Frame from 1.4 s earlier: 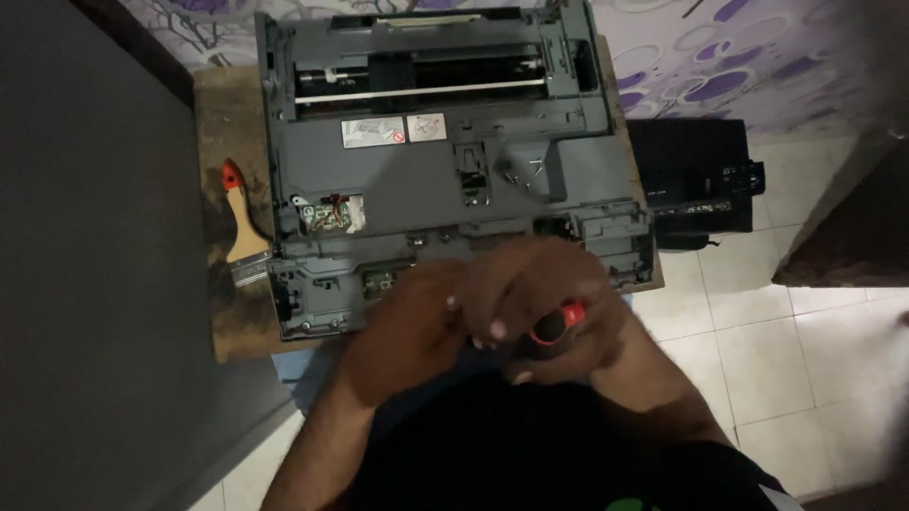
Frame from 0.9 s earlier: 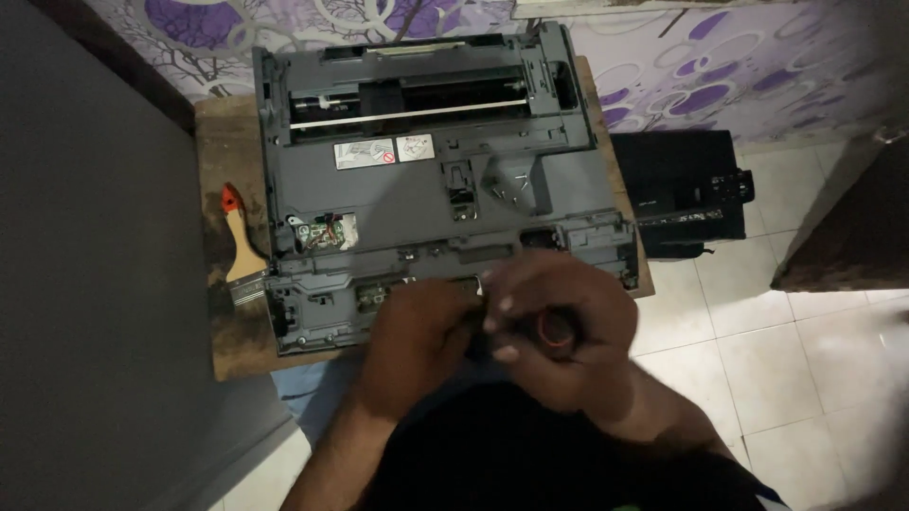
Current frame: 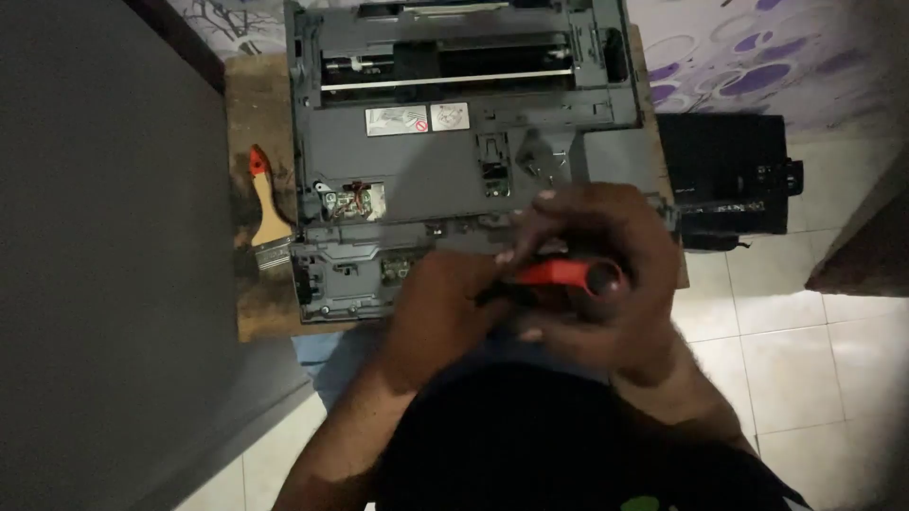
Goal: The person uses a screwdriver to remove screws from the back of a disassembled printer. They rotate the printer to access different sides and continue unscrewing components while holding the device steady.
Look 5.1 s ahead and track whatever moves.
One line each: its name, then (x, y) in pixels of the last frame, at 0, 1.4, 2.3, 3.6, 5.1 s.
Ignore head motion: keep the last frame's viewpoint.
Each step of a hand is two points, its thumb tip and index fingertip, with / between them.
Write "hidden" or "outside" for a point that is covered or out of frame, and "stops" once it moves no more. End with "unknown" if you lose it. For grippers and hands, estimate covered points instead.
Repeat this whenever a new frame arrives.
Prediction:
black and red screwdriver: (554, 281) (584, 252) (702, 300) (819, 284) (281, 319)
left hand: (511, 312)/(521, 294) (512, 297)/(516, 268) (479, 300)/(476, 291) (510, 243)/(487, 239) (324, 315)/(319, 344)
right hand: (516, 329)/(541, 209) (518, 285)/(594, 124) (745, 349)/(739, 222) (802, 308)/(877, 225) (212, 364)/(195, 275)

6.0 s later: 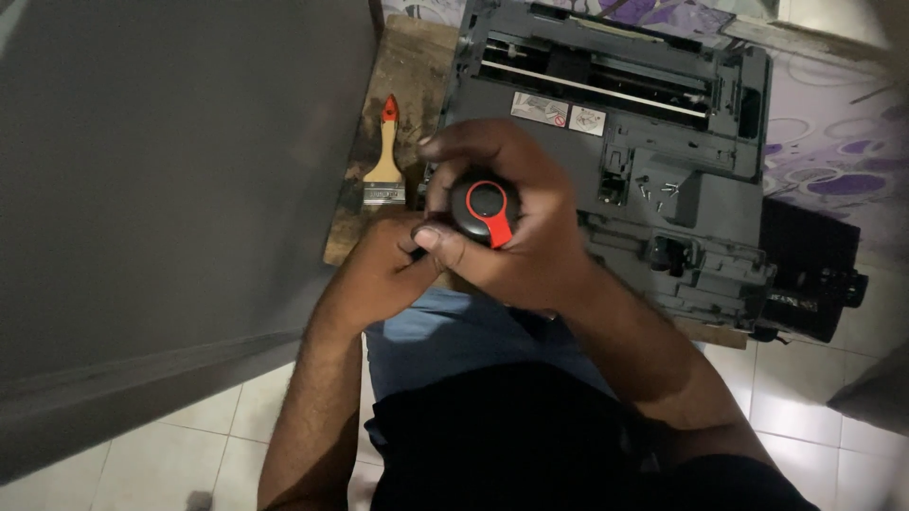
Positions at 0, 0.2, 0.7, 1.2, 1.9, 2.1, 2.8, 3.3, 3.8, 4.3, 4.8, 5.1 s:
black and red screwdriver: (483, 209) (485, 212) (492, 244) (496, 211) (512, 239) (531, 221) (529, 213) (513, 225) (511, 203) (538, 208) (562, 217) (566, 225)
left hand: (448, 242)/(418, 268) (446, 246)/(418, 268) (451, 260)/(442, 273) (463, 256)/(437, 267) (469, 260)/(437, 276) (484, 255)/(439, 267) (466, 247)/(444, 256) (464, 249)/(450, 263) (476, 247)/(458, 259) (484, 247)/(465, 248) (497, 250)/(483, 242) (490, 251)/(490, 246)
right hand: (418, 231)/(434, 154) (419, 232)/(431, 156) (457, 260)/(406, 195) (464, 233)/(468, 148) (465, 261)/(455, 165) (472, 254)/(537, 105) (453, 244)/(535, 94) (453, 263)/(516, 101) (450, 255)/(492, 118) (478, 248)/(532, 126) (513, 234)/(557, 140) (508, 256)/(555, 142)

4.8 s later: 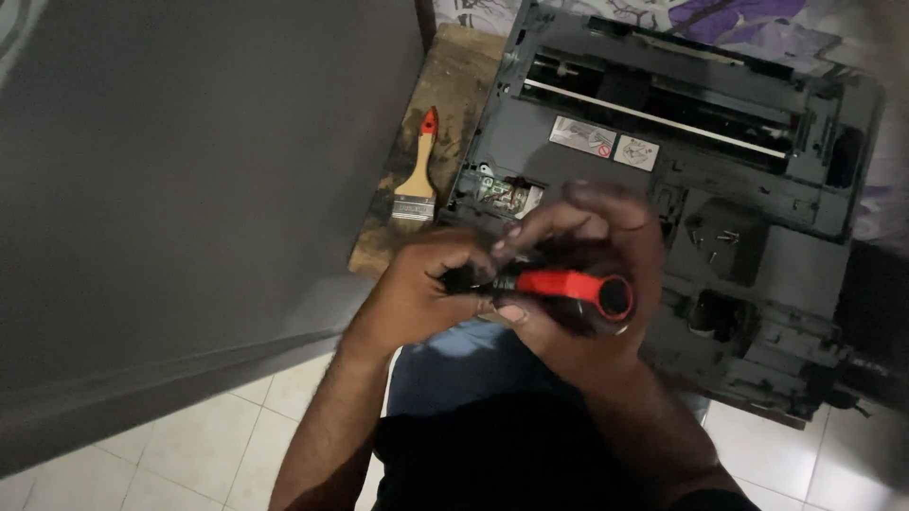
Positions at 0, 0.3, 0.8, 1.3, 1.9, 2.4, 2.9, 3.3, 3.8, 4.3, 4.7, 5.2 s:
black and red screwdriver: (562, 288) (567, 297) (652, 316) (549, 322) (425, 249) (420, 256) (429, 253) (423, 249) (408, 232) (402, 221) (414, 222) (423, 256)
left hand: (505, 297)/(491, 286) (497, 296)/(500, 290) (454, 297)/(472, 287) (490, 310)/(484, 319) (436, 272)/(424, 298) (427, 271)/(411, 293) (433, 272)/(418, 295) (424, 280)/(411, 292) (425, 270)/(396, 297) (426, 266)/(420, 286) (431, 267)/(425, 286) (428, 276)/(417, 295)
right hand: (506, 298)/(568, 202) (498, 322)/(566, 203) (601, 319)/(652, 256) (495, 346)/(540, 237) (364, 278)/(374, 205) (354, 284)/(370, 207) (359, 279)/(374, 205) (353, 292)/(375, 205) (363, 282)/(380, 206) (359, 264)/(369, 184) (367, 267)/(379, 182) (387, 278)/(376, 232)

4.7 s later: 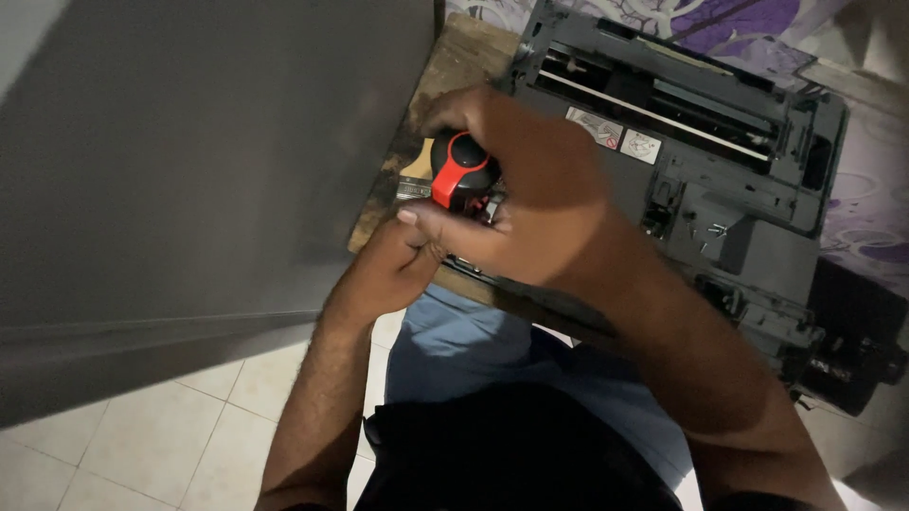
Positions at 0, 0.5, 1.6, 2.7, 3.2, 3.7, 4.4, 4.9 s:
black and red screwdriver: (463, 173) (469, 208) (464, 225) (475, 194) (495, 207) (492, 185) (522, 179) (500, 178)
left hand: (448, 236)/(437, 258) (444, 245)/(434, 264) (448, 244)/(428, 263) (454, 244)/(412, 254) (453, 253)/(444, 261) (445, 238)/(428, 258) (467, 239)/(461, 240) (444, 234)/(424, 252)
right hand: (410, 217)/(432, 130) (431, 229)/(424, 181) (404, 260)/(412, 174) (426, 256)/(443, 75) (413, 251)/(420, 118) (424, 228)/(452, 62) (443, 199)/(538, 22) (430, 217)/(518, 42)

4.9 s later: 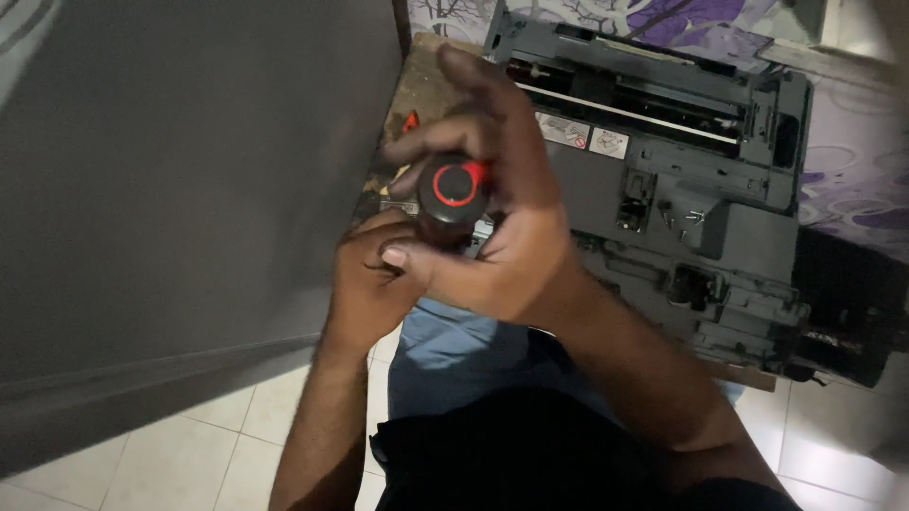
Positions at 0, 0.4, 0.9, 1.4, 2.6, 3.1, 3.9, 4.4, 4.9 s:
black and red screwdriver: (453, 197) (460, 226) (448, 313) (691, 303) (908, 308) outside (832, 282) (511, 232) (506, 228)
left hand: (420, 251)/(402, 271) (428, 278)/(419, 265) (412, 276)/(405, 261) (441, 275)/(417, 260) (434, 280)/(412, 279) (590, 248)/(573, 256) (534, 276)/(548, 250) (479, 282)/(470, 279) (462, 271)/(454, 279)
right hand: (391, 241)/(452, 69) (409, 255)/(395, 188) (402, 315)/(382, 282) (656, 319)/(671, 247) (907, 308)/outside outside (828, 274)/(883, 243) (455, 247)/(465, 204) (447, 242)/(457, 202)

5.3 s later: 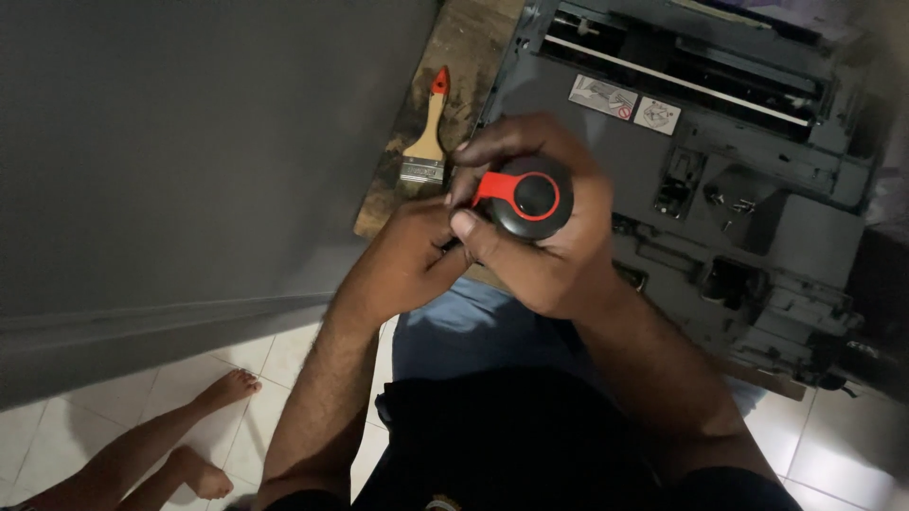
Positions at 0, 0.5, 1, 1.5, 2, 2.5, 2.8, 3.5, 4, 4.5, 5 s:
black and red screwdriver: (520, 199) (483, 201) (532, 206) (631, 239) (628, 238) (632, 253) (633, 252) (637, 249) (623, 228) (625, 215) (632, 221)
left hand: (478, 239)/(465, 251) (480, 240)/(457, 249) (492, 242)/(479, 242) (468, 279)/(482, 234) (473, 271)/(472, 244) (476, 274)/(477, 245) (480, 273)/(483, 242) (481, 271)/(483, 243) (479, 273)/(477, 247) (474, 271)/(475, 248) (477, 268)/(480, 234)
right hand: (457, 212)/(468, 161) (447, 251)/(487, 133) (492, 247)/(511, 153) (626, 263)/(643, 199) (612, 252)/(638, 204) (635, 244)/(624, 212) (663, 236)/(636, 221) (634, 242)/(638, 208) (573, 224)/(573, 200) (580, 208)/(563, 207) (580, 212)/(567, 211)

